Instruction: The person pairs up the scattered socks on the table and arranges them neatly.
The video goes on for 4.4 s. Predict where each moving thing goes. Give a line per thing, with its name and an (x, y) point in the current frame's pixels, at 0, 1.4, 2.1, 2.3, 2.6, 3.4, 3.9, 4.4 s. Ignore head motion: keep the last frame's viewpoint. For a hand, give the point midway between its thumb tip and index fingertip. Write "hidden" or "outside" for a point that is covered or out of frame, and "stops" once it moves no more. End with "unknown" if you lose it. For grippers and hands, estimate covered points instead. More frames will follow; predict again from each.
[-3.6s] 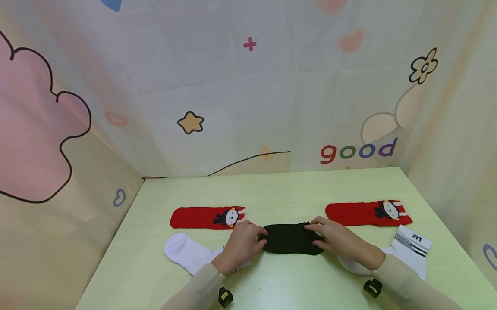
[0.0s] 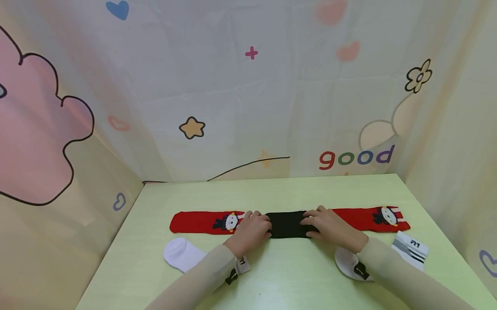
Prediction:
pair of black ankle socks: (288, 225) (284, 206) (282, 198) (281, 196) (281, 192) stops
left hand: (271, 228) (268, 209) (267, 203) (266, 201) (266, 200) (266, 198) (265, 197) (271, 191)
right hand: (303, 225) (299, 208) (297, 198) (297, 196) (296, 194) (295, 193) stops

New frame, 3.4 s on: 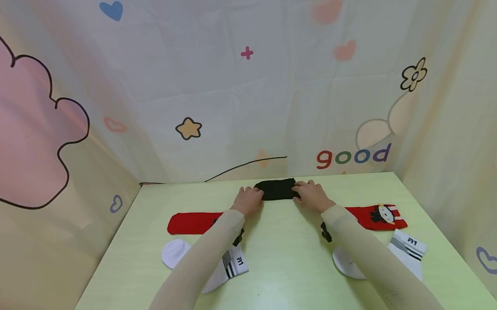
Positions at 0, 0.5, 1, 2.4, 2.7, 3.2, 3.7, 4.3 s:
left hand: (263, 198) (263, 197) (269, 191) (232, 197) (224, 202) (211, 208) (199, 212) (190, 216)
right hand: (293, 192) (293, 192) (290, 190) (258, 194) (252, 197) (241, 203) (233, 208) (228, 213)

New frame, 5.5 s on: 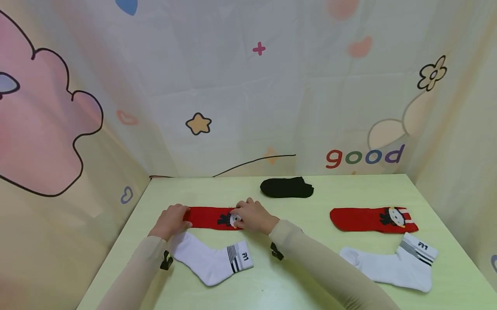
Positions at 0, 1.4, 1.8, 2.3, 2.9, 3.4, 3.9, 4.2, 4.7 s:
red cartoon sock: (210, 218) (208, 221) (208, 218) (210, 215) (213, 210) (219, 206) (229, 205) (237, 206) (254, 208)
left hand: (197, 213) (189, 209) (188, 208) (187, 205) (187, 201) (191, 198) (199, 199) (207, 199) (222, 201)
right hand: (237, 215) (237, 214) (238, 211) (240, 209) (243, 205) (250, 202) (262, 200) (270, 200) (286, 202)

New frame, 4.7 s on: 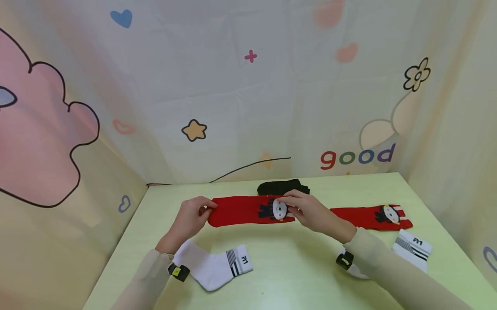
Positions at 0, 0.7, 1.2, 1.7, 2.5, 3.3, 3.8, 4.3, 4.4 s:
red cartoon sock: (251, 210) (271, 217) (283, 225) (288, 232) (290, 245) stops
left hand: (220, 205) (238, 212) (248, 218) (253, 225) (257, 235) (256, 239) stops
right hand: (283, 203) (302, 208) (314, 214) (318, 222) (319, 234) (320, 240) stops

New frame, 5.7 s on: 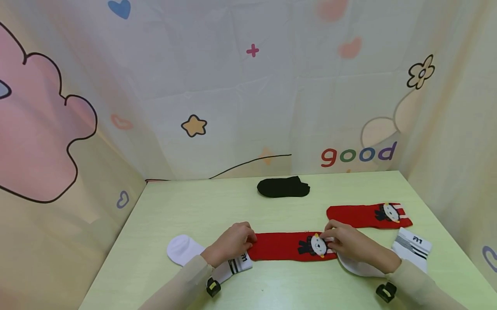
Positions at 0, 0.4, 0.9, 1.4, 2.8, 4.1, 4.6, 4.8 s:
red cartoon sock: (291, 246) (291, 247) (305, 253) stops
left hand: (257, 237) (260, 236) (267, 227) (281, 215) (324, 196) (336, 207) (337, 213) (337, 213)
right hand: (321, 238) (321, 236) (326, 225) (337, 211) (368, 194) (379, 199) (380, 202) (379, 204)

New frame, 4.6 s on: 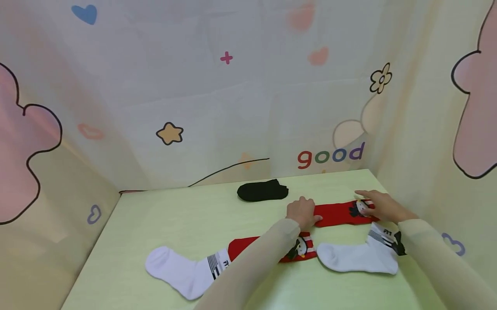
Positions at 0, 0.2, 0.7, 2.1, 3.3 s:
red cartoon sock: (342, 214) (342, 214) (342, 214) (343, 211) (342, 202)
right hand: (353, 199) (353, 201) (354, 204) (367, 199) (361, 194)

